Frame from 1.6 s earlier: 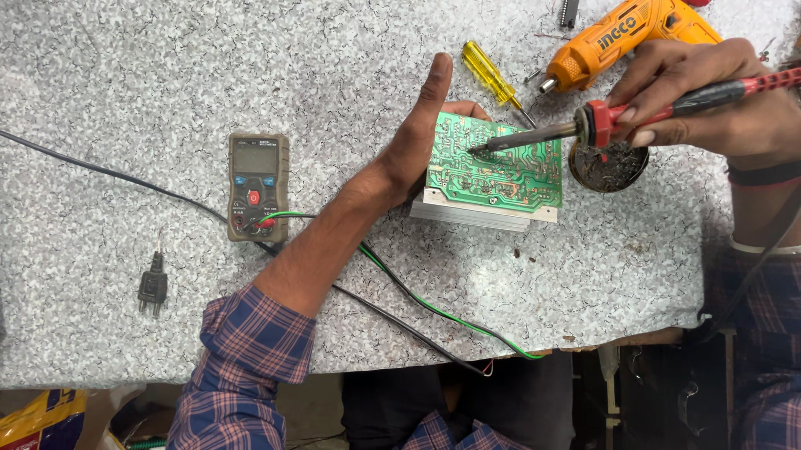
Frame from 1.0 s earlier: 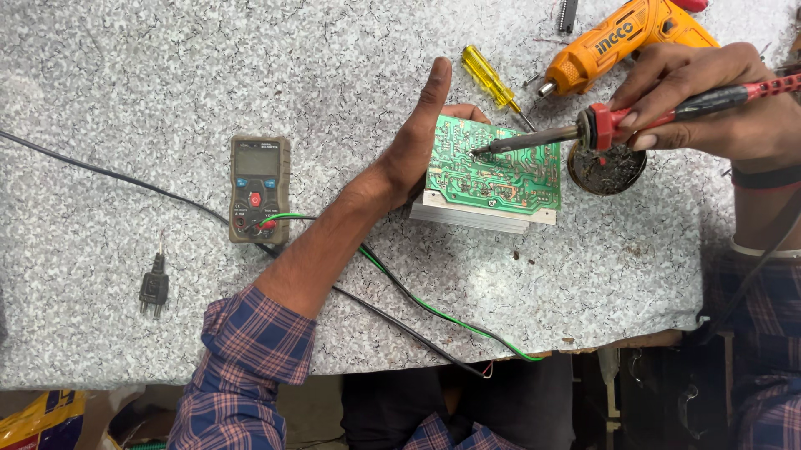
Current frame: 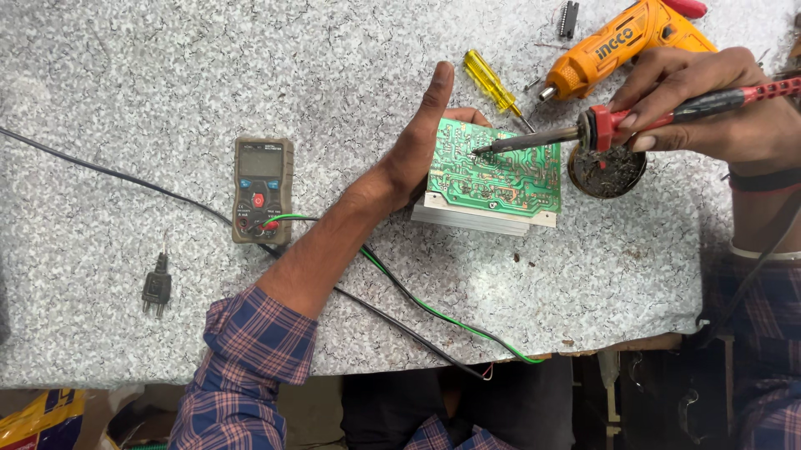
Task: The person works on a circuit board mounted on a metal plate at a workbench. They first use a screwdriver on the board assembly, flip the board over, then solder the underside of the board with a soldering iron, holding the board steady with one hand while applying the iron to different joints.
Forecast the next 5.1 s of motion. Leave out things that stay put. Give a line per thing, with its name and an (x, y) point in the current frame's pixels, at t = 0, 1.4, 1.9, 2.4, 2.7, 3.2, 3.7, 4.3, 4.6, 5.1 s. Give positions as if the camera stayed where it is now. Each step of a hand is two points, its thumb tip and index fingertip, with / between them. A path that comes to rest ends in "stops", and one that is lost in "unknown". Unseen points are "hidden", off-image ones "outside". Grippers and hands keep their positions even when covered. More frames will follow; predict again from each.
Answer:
right hand: (638, 148)/(631, 130) (624, 152)/(617, 130) (624, 153)/(617, 131) (625, 151)/(621, 129) (625, 154)/(616, 134) stops

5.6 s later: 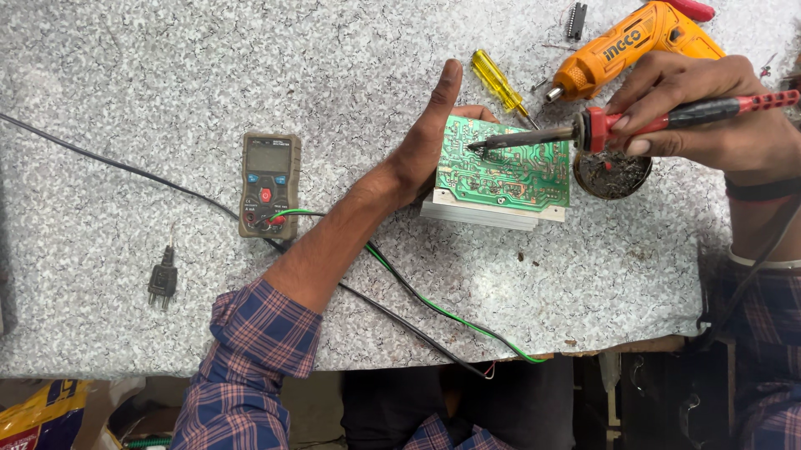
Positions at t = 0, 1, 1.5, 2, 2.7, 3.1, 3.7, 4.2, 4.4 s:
green circuit board on metal plate: (502, 169) (513, 166) stops
red and black soldering iron: (617, 126) (674, 101) (656, 112) (633, 119) (633, 126) (629, 130) (633, 131) stops
left hand: (447, 75)/(495, 147) (461, 91)/(502, 144) (477, 109)/(516, 118) (471, 106)/(508, 114) (469, 106)/(501, 116) (469, 106)/(500, 117) (470, 105)/(498, 120) (468, 106)/(496, 122) (469, 107)/(494, 125)
right hand: (628, 153)/(620, 133) (711, 92)/(688, 85) (690, 109)/(669, 97) (659, 118)/(645, 105) (651, 139)/(643, 116) (650, 144)/(643, 125) (652, 141)/(646, 121) stops

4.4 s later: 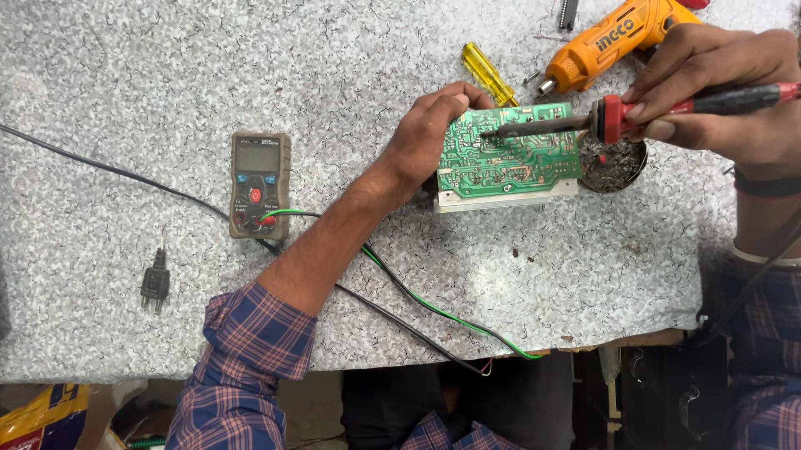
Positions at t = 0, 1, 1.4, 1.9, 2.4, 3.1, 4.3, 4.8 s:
green circuit board on metal plate: (508, 155) (489, 152) (488, 149) (485, 152) (484, 152) (485, 149) (491, 138) (489, 139)
red and black soldering iron: (630, 116) (713, 90) (675, 106) (666, 119) (658, 118) (667, 121) (674, 113) (678, 115)
left hand: (462, 100)/(488, 119) (417, 66)/(473, 124) (415, 59)/(474, 113) (418, 62)/(472, 117) (429, 65)/(470, 118) (435, 76)/(467, 111) (447, 92)/(468, 103) (446, 93)/(467, 106)
right hand: (649, 128)/(645, 110) outside/(770, 48) (740, 76)/(693, 92) (717, 108)/(687, 99) (700, 108)/(674, 98) (716, 114)/(685, 103) (724, 109)/(691, 98) (725, 110)/(690, 98)

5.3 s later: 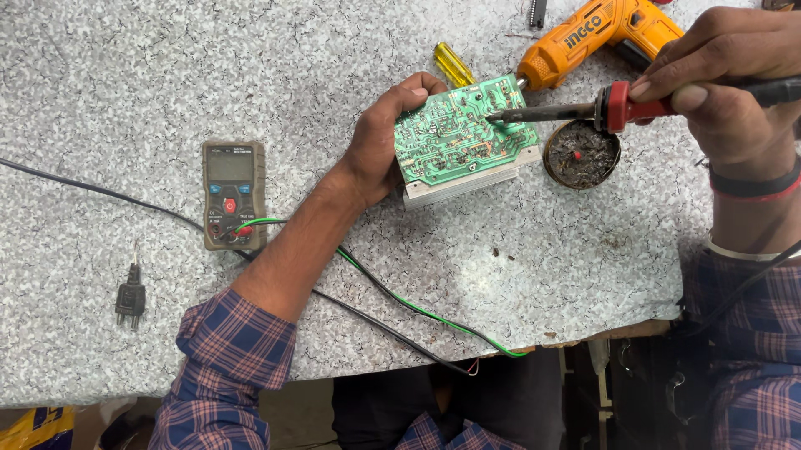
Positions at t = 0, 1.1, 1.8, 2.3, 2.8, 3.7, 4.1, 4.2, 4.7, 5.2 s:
red and black soldering iron: (635, 105) (637, 77) (645, 79) (655, 84) (635, 66) (654, 89) (653, 93) (654, 92) (652, 93) (647, 94)
left hand: (422, 91)/(443, 105) (421, 96)/(443, 109) (416, 92)/(440, 114) (420, 94)/(441, 119) (419, 95)/(440, 120) (426, 113)/(440, 121) stops
right hand: (683, 102)/(650, 90) (655, 77)/(655, 66) (704, 65)/(664, 61) (715, 68)/(671, 65) (689, 20)/(643, 56) (665, 87)/(661, 73) (666, 95)/(666, 81) stops

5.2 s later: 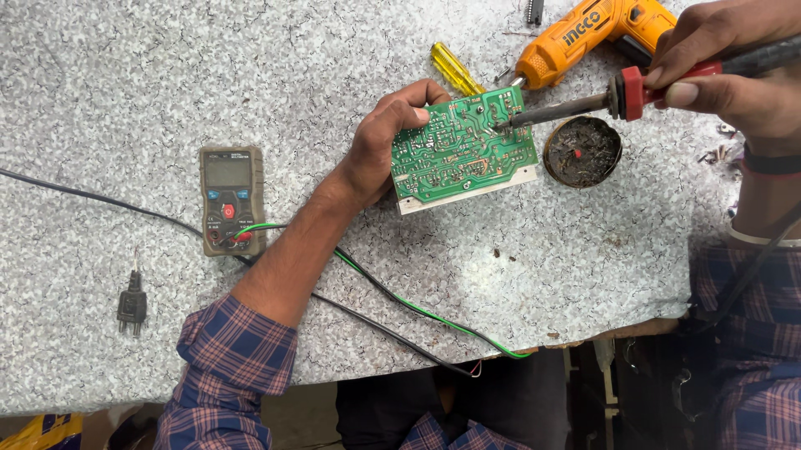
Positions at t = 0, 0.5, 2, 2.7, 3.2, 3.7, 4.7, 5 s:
red and black soldering iron: (647, 89) (655, 89) (644, 84) (690, 75) (675, 79) (674, 85) (676, 75) (672, 82)
right hand: (670, 92)/(666, 79) (675, 93)/(672, 77) (661, 96)/(658, 74) (727, 62)/(704, 58) (716, 73)/(695, 63) (714, 77)/(694, 69) (710, 64)/(691, 56) (712, 75)/(691, 66)

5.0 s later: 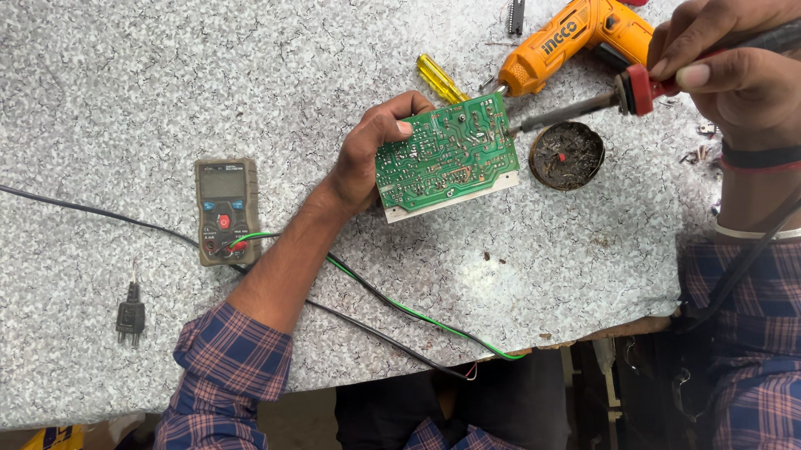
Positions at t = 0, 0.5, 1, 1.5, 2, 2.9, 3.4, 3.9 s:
right hand: (690, 77)/(669, 69) (690, 75)/(667, 67) (688, 78)/(666, 64) (682, 84)/(660, 74) (676, 85)/(655, 73) (661, 93)/(641, 85) (662, 86)/(645, 87) (667, 87)/(652, 80)

